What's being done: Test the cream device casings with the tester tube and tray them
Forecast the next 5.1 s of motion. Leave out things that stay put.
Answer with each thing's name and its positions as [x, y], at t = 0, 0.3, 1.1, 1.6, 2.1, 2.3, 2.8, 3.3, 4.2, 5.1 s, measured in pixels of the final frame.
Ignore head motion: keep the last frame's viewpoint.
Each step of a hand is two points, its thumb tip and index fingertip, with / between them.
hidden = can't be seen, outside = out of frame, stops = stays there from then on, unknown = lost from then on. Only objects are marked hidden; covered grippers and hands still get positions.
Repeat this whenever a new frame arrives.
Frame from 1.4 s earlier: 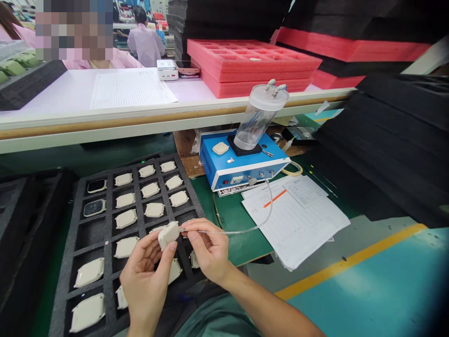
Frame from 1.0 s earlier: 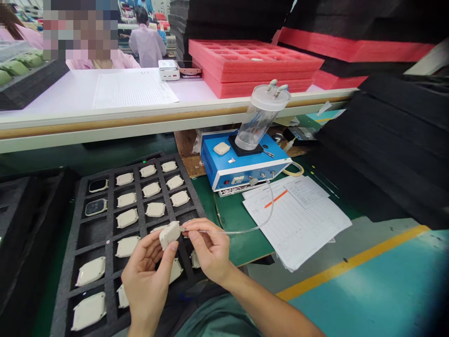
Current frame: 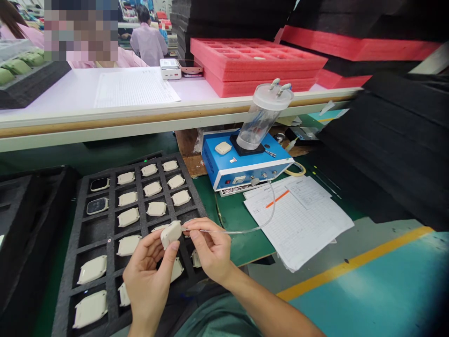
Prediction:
cream watch casing: [171, 234] [171, 233] [166, 238] [165, 246] [179, 249] [173, 253] [58, 297] [44, 296] [77, 278] [139, 263]
cream watch casing: [93, 270] [93, 270] [93, 270] [93, 270] [93, 270] [93, 270] [100, 278] [91, 265] [102, 260] [97, 261]
left hand: [178, 240]/[165, 231] [177, 240]/[164, 231] [164, 241]/[161, 227] [167, 245]/[165, 238] [181, 255]/[177, 249] [174, 260]/[169, 260] [82, 282]/[80, 276] [77, 273]/[86, 262] [92, 267]/[93, 263] [132, 258]/[144, 248]
right hand: [193, 231]/[185, 231] [193, 231]/[185, 231] [180, 239]/[174, 231] [178, 248]/[170, 248] [187, 250]/[185, 252] [182, 251]/[182, 256] [151, 233]/[153, 243] [132, 268]/[132, 272] [151, 254]/[155, 259] [153, 269]/[149, 278]

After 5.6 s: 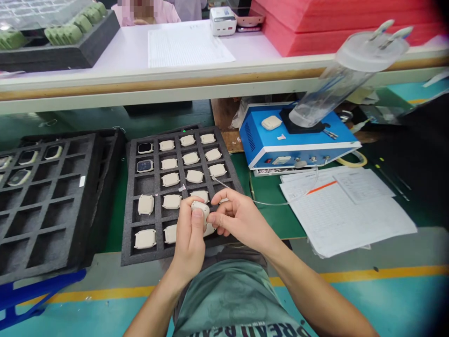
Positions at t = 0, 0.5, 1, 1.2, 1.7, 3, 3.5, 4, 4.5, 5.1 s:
cream watch casing: [200, 211] [185, 211] [195, 197] [201, 197] [203, 196] stops
clear tester tube: [270, 204] [274, 199] [269, 196] [268, 198] [268, 200] [269, 197] [273, 194] stops
left hand: [201, 207]/[206, 206] [197, 205]/[188, 204] [199, 201]/[192, 189] [204, 204]/[196, 191] [206, 205]/[200, 192] stops
right hand: [206, 219]/[211, 206] [292, 199]/[283, 198] [222, 189]/[219, 186] [226, 193]/[221, 191] [225, 197]/[219, 195] [226, 193]/[218, 193] [227, 190]/[218, 190] stops

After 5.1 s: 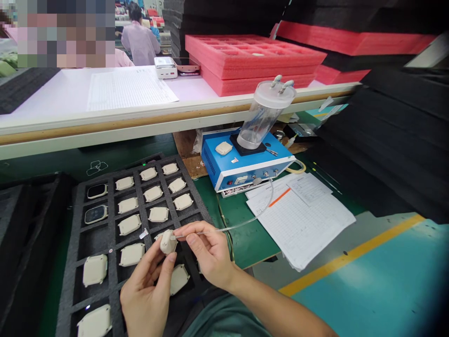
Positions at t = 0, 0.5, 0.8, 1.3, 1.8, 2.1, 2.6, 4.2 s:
cream watch casing: [168, 242] [168, 241] [169, 241] [169, 242] [170, 244] [169, 245] [169, 242] [158, 273]
clear tester tube: [239, 225] [239, 224] [239, 224] [239, 224] [236, 230] [235, 231] [239, 226] [246, 250]
left hand: [174, 253]/[163, 237] [177, 254]/[164, 238] [175, 252]/[163, 238] [175, 253]/[163, 239] [175, 255]/[165, 238] [175, 256]/[165, 239] [174, 253]/[164, 238] [158, 281]/[170, 251]

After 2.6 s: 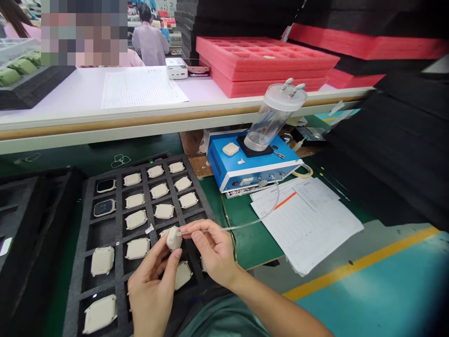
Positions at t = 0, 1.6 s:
cream watch casing: [174, 238] [164, 265]
clear tester tube: [246, 225] [251, 248]
left hand: [179, 248]/[169, 233] [165, 273]/[176, 245]

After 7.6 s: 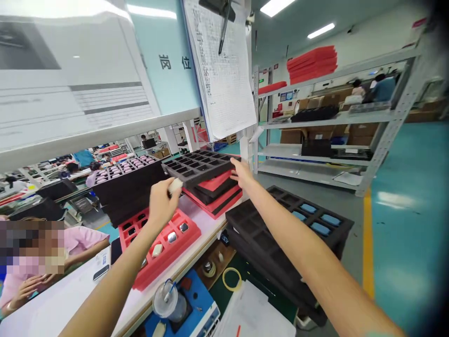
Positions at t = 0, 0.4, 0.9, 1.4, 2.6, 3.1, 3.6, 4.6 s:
cream watch casing: [175, 186] [192, 177] hidden hidden hidden hidden hidden hidden
black foam tray: [200, 166] [207, 163] [212, 154] hidden hidden hidden hidden hidden
left hand: [179, 190]/[178, 182] [194, 178]/[193, 175] [213, 169]/[212, 167] [163, 321]/[154, 287] outside outside outside outside
right hand: [229, 158]/[228, 162] [248, 169]/[250, 166] [282, 196]/[280, 196] outside outside outside outside outside

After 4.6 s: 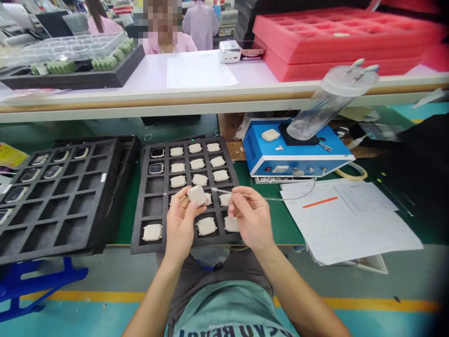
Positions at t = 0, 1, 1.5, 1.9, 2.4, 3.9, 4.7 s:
cream watch casing: [197, 196] [209, 197] stops
left hand: [198, 198]/[192, 188] [211, 202]/[206, 191] [211, 203]/[208, 191] [211, 203]/[207, 192] [213, 199]/[203, 191] [211, 198]/[202, 191] [211, 203]/[206, 192]
right hand: [233, 195]/[233, 193] [232, 196]/[227, 194] [233, 195]/[226, 193] [233, 195]/[227, 193] [235, 188]/[227, 189] [236, 187]/[225, 189] [233, 193]/[225, 192]

